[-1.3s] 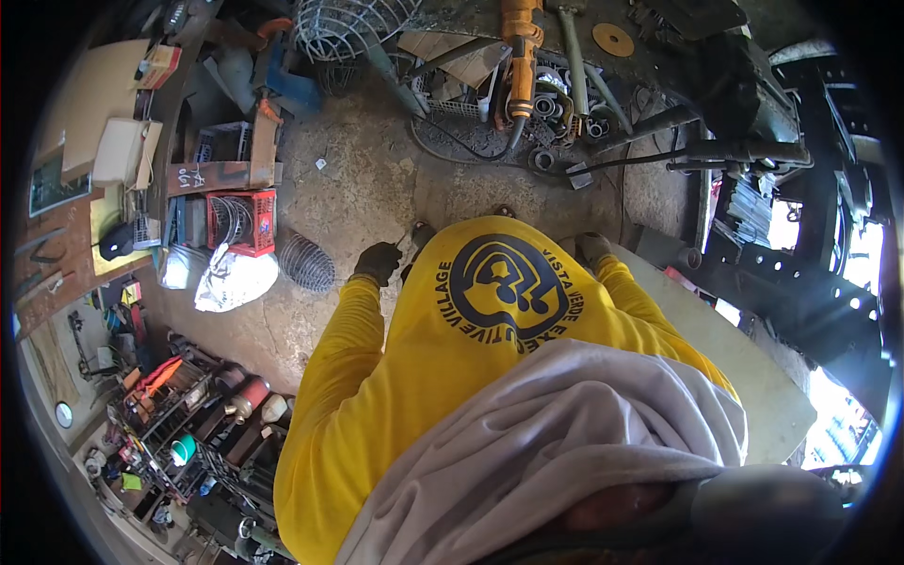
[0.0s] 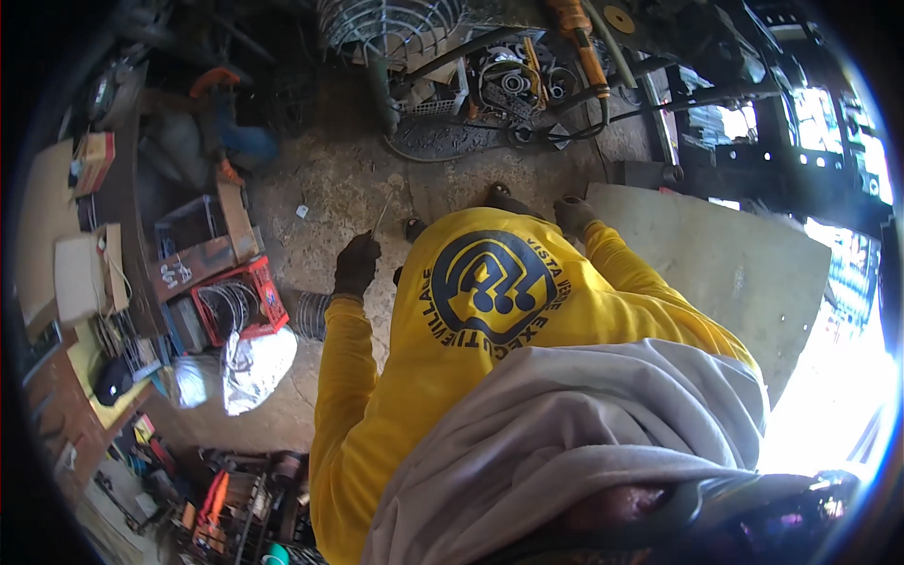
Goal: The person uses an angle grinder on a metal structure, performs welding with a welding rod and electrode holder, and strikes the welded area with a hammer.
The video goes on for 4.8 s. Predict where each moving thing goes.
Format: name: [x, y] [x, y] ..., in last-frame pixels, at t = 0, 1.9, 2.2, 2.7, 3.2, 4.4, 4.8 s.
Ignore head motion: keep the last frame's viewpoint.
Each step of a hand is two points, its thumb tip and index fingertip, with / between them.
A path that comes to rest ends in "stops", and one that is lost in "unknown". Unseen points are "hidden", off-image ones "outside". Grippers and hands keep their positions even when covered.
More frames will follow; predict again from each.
orange angle grinder: [575, 28] [593, 66] [567, 104] [553, 111] [551, 98] [545, 94] [543, 93]
left hand: [373, 243]/[375, 237] [628, 117]/[597, 72] [602, 143]/[577, 113] [597, 137]/[582, 124] [603, 134]/[578, 116] [596, 128]/[569, 109] [592, 128]/[577, 110]
right hand: [552, 203]/[551, 206] [599, 178]/[618, 159] [590, 217]/[594, 178] [616, 209]/[609, 171] [619, 188]/[605, 143] stops

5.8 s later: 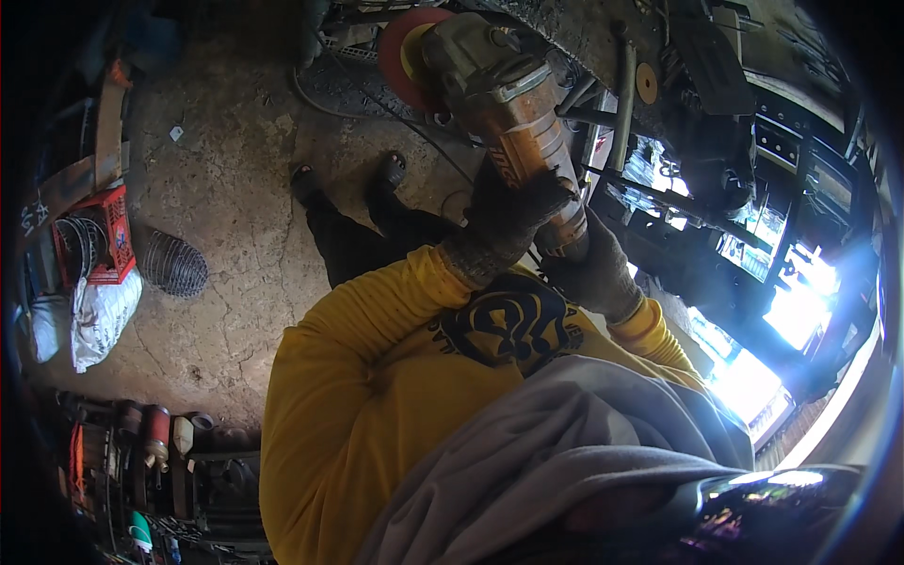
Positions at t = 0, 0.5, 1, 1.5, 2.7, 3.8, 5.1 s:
orange angle grinder: [517, 123] [513, 119] [517, 117] [509, 113] [534, 115] [530, 107] [534, 106]
left hand: [561, 196]/[545, 165] [553, 199]/[539, 166] [557, 195]/[547, 173] [548, 194]/[552, 174] [566, 172]/[555, 142] [568, 170]/[552, 138] [570, 167]/[557, 134]
right hand: [545, 262]/[556, 206] [547, 259]/[554, 202] [547, 260]/[553, 204] [545, 258]/[553, 206] [561, 244]/[571, 191] [561, 242]/[571, 188] [570, 239]/[576, 183]

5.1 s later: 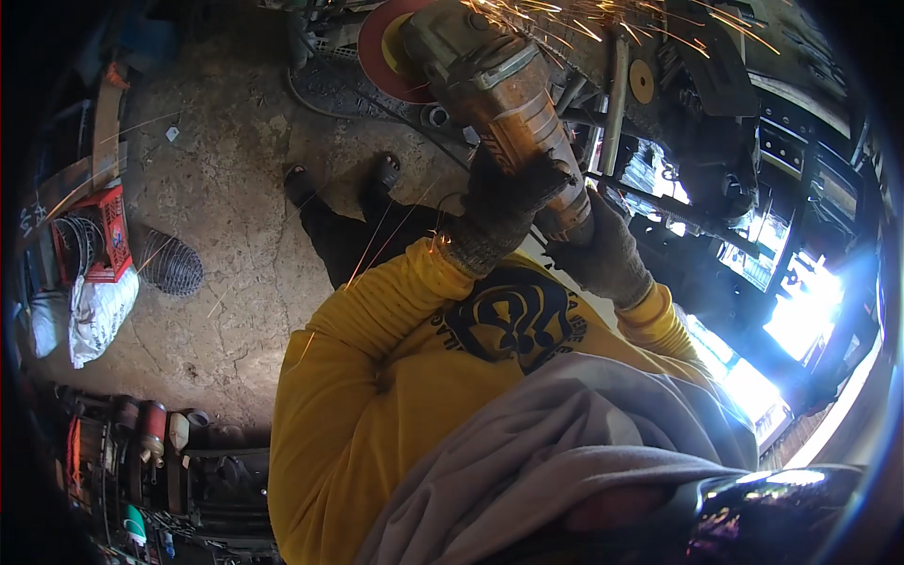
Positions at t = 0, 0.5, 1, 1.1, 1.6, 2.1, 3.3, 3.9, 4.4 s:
orange angle grinder: [513, 106] [511, 104] [512, 104] [510, 102] [511, 106] [486, 128] [468, 116] stops
left hand: [550, 171]/[538, 136] [555, 167]/[548, 150] [545, 178]/[542, 151] [544, 181]/[546, 158] [549, 164]/[539, 132] [528, 185]/[521, 150] [511, 203]/[508, 182] [518, 199]/[503, 163] [505, 204]/[520, 193]
right hand: [550, 248]/[560, 188] [552, 245]/[560, 187] [552, 245]/[564, 186] [550, 245]/[563, 185] [551, 246]/[563, 187] [534, 257]/[542, 201] [509, 268]/[525, 203] stops

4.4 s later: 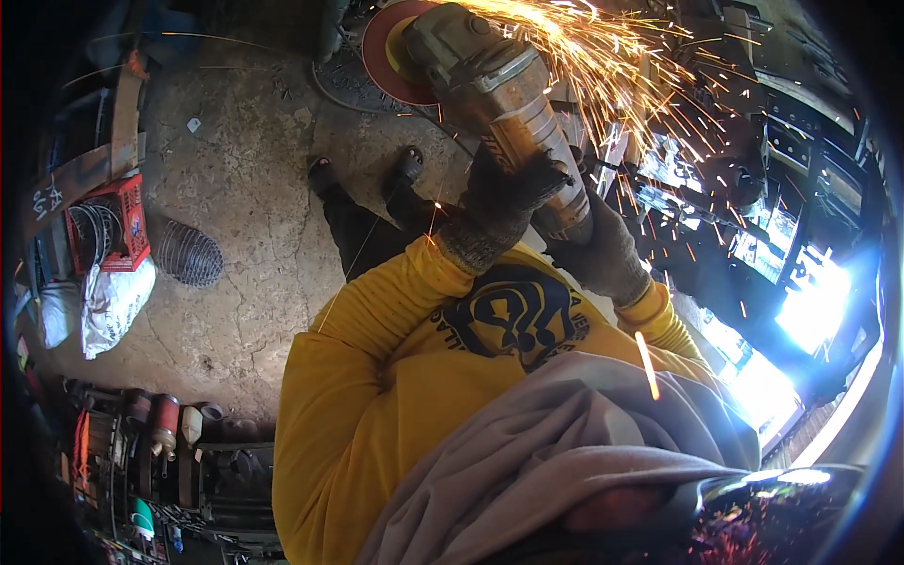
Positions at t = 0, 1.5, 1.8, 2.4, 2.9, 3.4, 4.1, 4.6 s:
orange angle grinder: [510, 107] [522, 97] [505, 121] [495, 113] [496, 111] [491, 108] [491, 105] [492, 121]
left hand: [545, 187]/[560, 176] [548, 176]/[556, 154] [548, 190]/[550, 171] [530, 186]/[532, 161] [530, 189]/[526, 169] [518, 190]/[537, 177] [525, 193]/[529, 173] [538, 190]/[517, 145]
right hand: [549, 248]/[560, 189] [548, 243]/[559, 188] [547, 251]/[560, 186] [532, 255]/[545, 196] stops

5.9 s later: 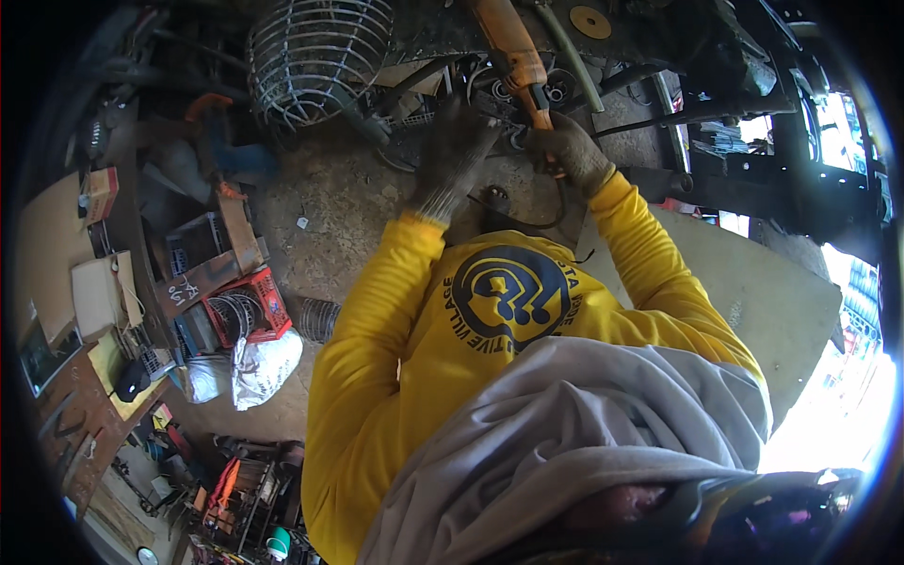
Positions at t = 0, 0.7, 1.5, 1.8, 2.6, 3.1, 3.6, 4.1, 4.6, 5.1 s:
orange angle grinder: [513, 49] [503, 72] hidden hidden hidden hidden [447, 24] stops
left hand: [498, 124]/[478, 107] [384, 300]/[386, 294] [437, 525]/[462, 522] [505, 475]/[525, 464] [427, 351]/[420, 341] [376, 332]/[371, 327] [320, 290]/[315, 279] [312, 291]/[309, 283] [303, 260]/[301, 253] [297, 249]/[295, 243]
right hand: [527, 137]/[529, 134] [523, 100]/[513, 102] [563, 184]/[585, 171] [505, 261]/[527, 245] [468, 334]/[480, 322] [497, 333]/[508, 327] [447, 270]/[458, 263] [447, 257]/[463, 254] [505, 50]/[532, 38] [571, 54]/[596, 62]

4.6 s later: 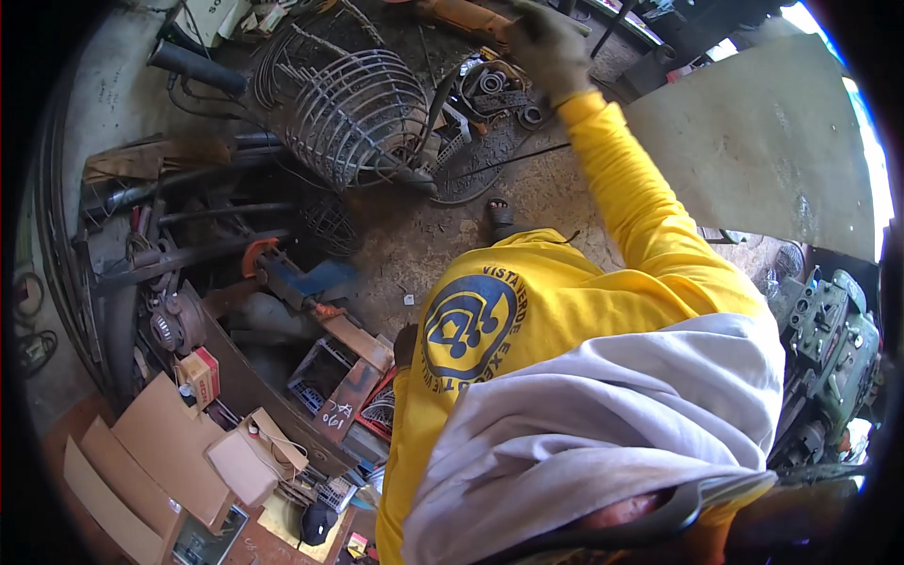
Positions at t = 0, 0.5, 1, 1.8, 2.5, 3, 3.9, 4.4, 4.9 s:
long metal rod: hidden hidden hidden [447, 74] [488, 94] [528, 156] [537, 142] [514, 128] [534, 150]
short thin welding rod: hidden hidden hidden hidden hidden hidden [369, 186] [354, 189] [420, 177]
left hand: [435, 321]/[428, 318] [426, 312]/[419, 310] [399, 297]/[396, 295] [362, 238]/[360, 228] [392, 204]/[396, 201] [425, 195]/[425, 191] [376, 196]/[368, 195] [353, 190]/[347, 178] [420, 192]/[422, 186]
right hand: [506, 30]/[513, 12] [537, 10]/[553, 5] [442, 69]/[460, 60] [464, 148]/[452, 115] [508, 134]/[496, 132] [539, 202]/[539, 205] [558, 179]/[557, 180] [544, 169]/[546, 166] [554, 195]/[556, 192]

